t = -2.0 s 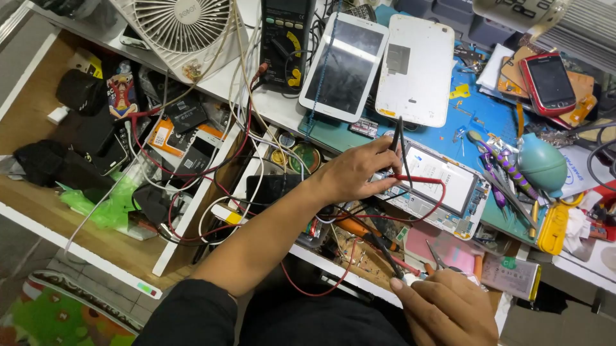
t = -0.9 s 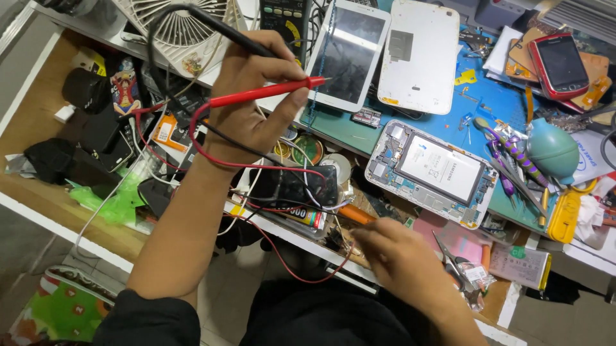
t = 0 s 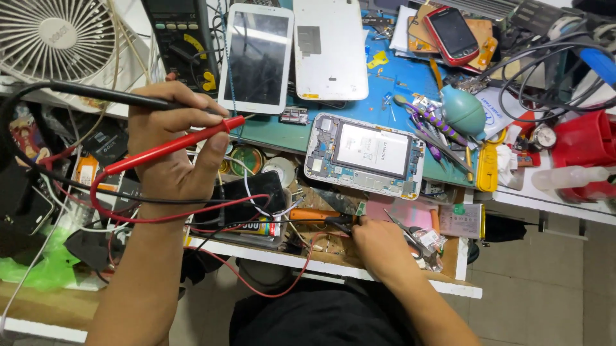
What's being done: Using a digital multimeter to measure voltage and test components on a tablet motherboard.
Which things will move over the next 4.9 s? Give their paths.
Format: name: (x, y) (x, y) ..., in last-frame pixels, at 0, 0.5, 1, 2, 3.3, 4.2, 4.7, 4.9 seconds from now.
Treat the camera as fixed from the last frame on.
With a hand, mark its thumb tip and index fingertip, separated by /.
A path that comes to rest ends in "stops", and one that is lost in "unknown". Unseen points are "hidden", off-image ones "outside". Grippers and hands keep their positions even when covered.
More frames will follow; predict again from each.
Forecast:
bright red test probe: (178, 144) (274, 197) (338, 201) (390, 230) (378, 232) (320, 194) (357, 195) (385, 190)
plain black test probe: (135, 99) (289, 154) (358, 155) (408, 191) (393, 188) (316, 128) (293, 138) (273, 117)
dull red probe with grey tip: (346, 228) (429, 248) (491, 242) (421, 247) (399, 233) (407, 224) (383, 188) (391, 172)
black probe with grey tip: (345, 221) (424, 262) (513, 244) (425, 205) (420, 216) (425, 224) (397, 195) (408, 176)
left hand: (219, 129)/(216, 121) (313, 184)/(320, 194) (372, 187)/(392, 180) (421, 206)/(437, 193) (400, 206)/(411, 189) (348, 169)/(359, 116) (346, 198)/(336, 126) (303, 138)/(318, 117)
right hand: (355, 241)/(363, 243) (437, 258)/(431, 246) (482, 238)/(516, 261) (408, 238)/(430, 239) (393, 213)/(407, 207) (386, 208)/(394, 215) (361, 195)/(367, 189) (369, 171)/(375, 171)

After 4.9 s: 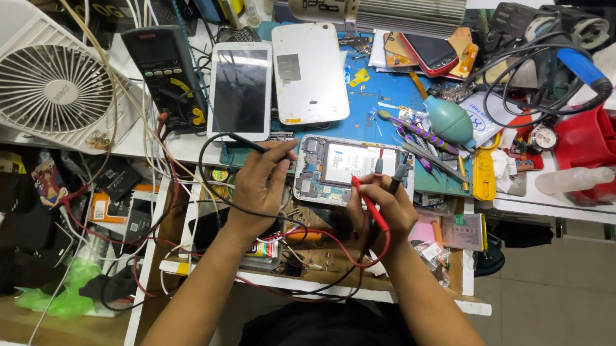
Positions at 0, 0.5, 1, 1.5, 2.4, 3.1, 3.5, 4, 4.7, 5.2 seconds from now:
bright red test probe: (371, 206) (344, 193) (338, 194) (338, 194) (336, 195) (334, 190) (336, 189) (327, 185) stops
plain black test probe: (252, 145) (281, 153) (282, 152) (283, 152) (290, 153) (302, 160) (302, 161) (296, 159) (293, 155) (290, 156)
dull red probe with grey tip: (375, 187) (345, 192) (340, 193) (340, 196) (339, 202) (338, 200) (337, 195) (453, 213) (560, 215) (462, 213)
black probe with grey tip: (392, 190) (357, 191) (351, 192) (350, 195) (349, 198) (349, 190) (349, 186) (468, 189) (587, 186) (460, 187)
left hand: (283, 162)/(296, 141) (302, 165)/(315, 155) (301, 165)/(313, 153) (300, 163)/(315, 154) (305, 166)/(321, 155) (319, 187)/(324, 177) (321, 186)/(320, 182) (322, 183)/(321, 180) (317, 182)/(317, 175) (322, 182)/(318, 179)
right hand: (354, 188)/(358, 188) (331, 190)/(329, 183) (328, 191)/(326, 185) (327, 193)/(324, 185) (325, 191)/(322, 186) (322, 188)/(321, 182) (322, 188)/(323, 180) (445, 203)/(446, 169) (578, 188)/(568, 164) (439, 192)/(433, 177)

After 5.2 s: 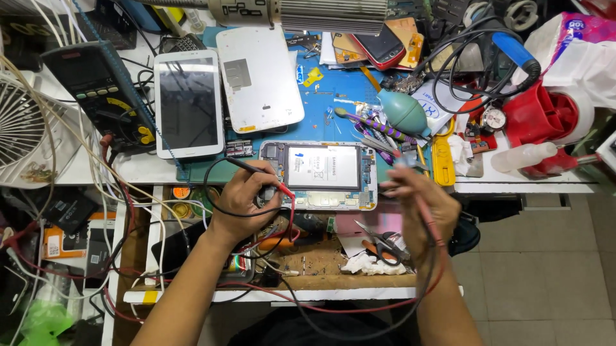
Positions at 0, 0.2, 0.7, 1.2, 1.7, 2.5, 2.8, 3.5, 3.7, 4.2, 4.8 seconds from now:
dull red probe with grey tip: (421, 204) (324, 219) (333, 215) (322, 220) (316, 229) (313, 226) (317, 223) (497, 212) (464, 220) (429, 245) (456, 220)
black probe with grey tip: (416, 178) (330, 207) (333, 196) (325, 205) (320, 210) (318, 206) (320, 202) (484, 228) (457, 242) (410, 230) (447, 212)
left hand: (283, 189)/(278, 186) (282, 190)/(280, 188) (260, 177)/(273, 173) (262, 178)/(276, 174) (267, 180)/(280, 175) (285, 195)/(284, 189) (285, 192)/(283, 188) (280, 193)/(278, 185) stops
right hand: (397, 185)/(391, 170) (294, 220)/(298, 196) (305, 195)/(303, 191) (298, 202)/(293, 200) (295, 214)/(290, 211) (291, 208)/(287, 202) (292, 205)/(290, 196) (484, 193)/(495, 173) (448, 206)/(453, 189) (392, 241)/(402, 233) (460, 215)/(447, 208)

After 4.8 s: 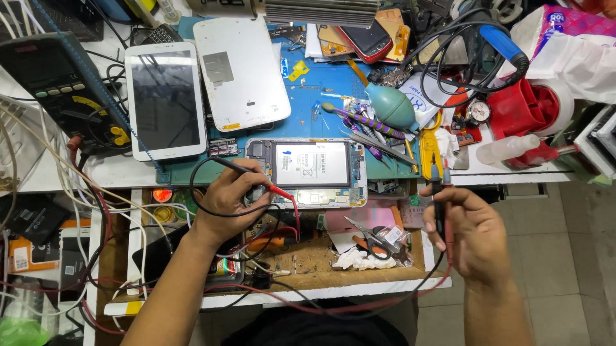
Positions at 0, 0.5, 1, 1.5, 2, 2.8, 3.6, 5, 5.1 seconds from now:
dull red probe with grey tip: (448, 213) (476, 176) (587, 157) (388, 207) (389, 209) (400, 194) (395, 214) (326, 205) (326, 205)
black probe with grey tip: (439, 207) (465, 166) (581, 138) (387, 203) (387, 203) (388, 187) (385, 208) (314, 197) (314, 197)
left hand: (269, 192)/(268, 183) (269, 191)/(268, 184) (268, 191)/(267, 182) (270, 190)/(270, 185) (269, 192)/(268, 183) (269, 189)/(269, 184) (271, 189)/(270, 184) (251, 178)/(267, 173) (252, 179)/(269, 175)
right hand: (451, 209)/(439, 202) (459, 172)/(488, 146) (570, 146)/(593, 133) (389, 212)/(379, 195) (391, 216)/(382, 192) (391, 196)/(386, 174) (391, 217)/(377, 202) (296, 200)/(291, 197) (296, 199)/(291, 197)

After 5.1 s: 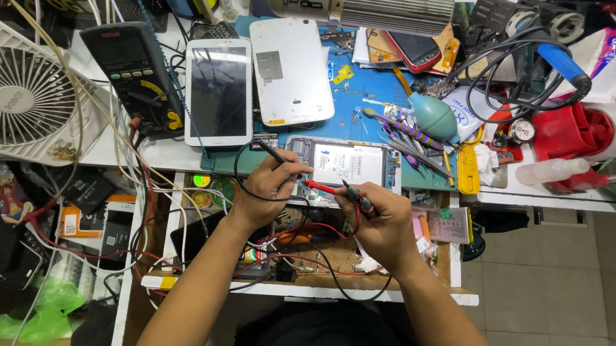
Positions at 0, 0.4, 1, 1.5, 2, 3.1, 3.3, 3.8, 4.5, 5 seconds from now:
dull red probe with grey tip: (366, 205) (366, 205) (359, 207) (360, 202) (407, 192) (415, 216) (414, 216) (415, 217) (414, 215) (402, 220)
black probe with grey tip: (355, 196) (354, 195) (346, 195) (348, 191) (404, 185) (426, 212) (425, 212) (425, 214) (425, 214) (413, 219)
left hand: (293, 173)/(309, 171) (295, 174)/(311, 171) (312, 186)/(311, 182) stops
right hand: (337, 196)/(333, 194) (338, 198)/(334, 195) (332, 197)/(327, 198) (335, 198)/(334, 189) (413, 194)/(402, 165) (416, 217)/(415, 203) (415, 218)/(415, 204) (413, 216)/(412, 203) (413, 216)/(411, 201) (401, 218)/(398, 205)

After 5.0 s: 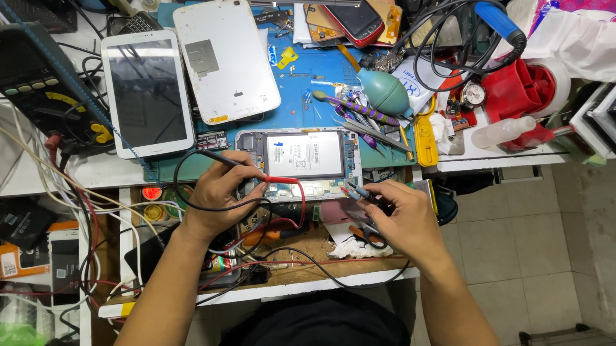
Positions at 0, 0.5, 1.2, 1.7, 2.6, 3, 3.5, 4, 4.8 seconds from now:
dull red probe with grey tip: (366, 203) (362, 200) (361, 201) (362, 200) (374, 214) stops
black probe with grey tip: (376, 200) (373, 198) (373, 197) (372, 198) (429, 178) (432, 184) (432, 190) (446, 135) (470, 131)
right hand: (365, 201)/(360, 189) (362, 197)/(359, 187) (363, 196)/(358, 187) (363, 198)/(358, 187) (413, 173)/(406, 164) (426, 181)/(419, 171) (435, 181)/(430, 166) (429, 122)/(432, 122) (456, 131)/(483, 88)

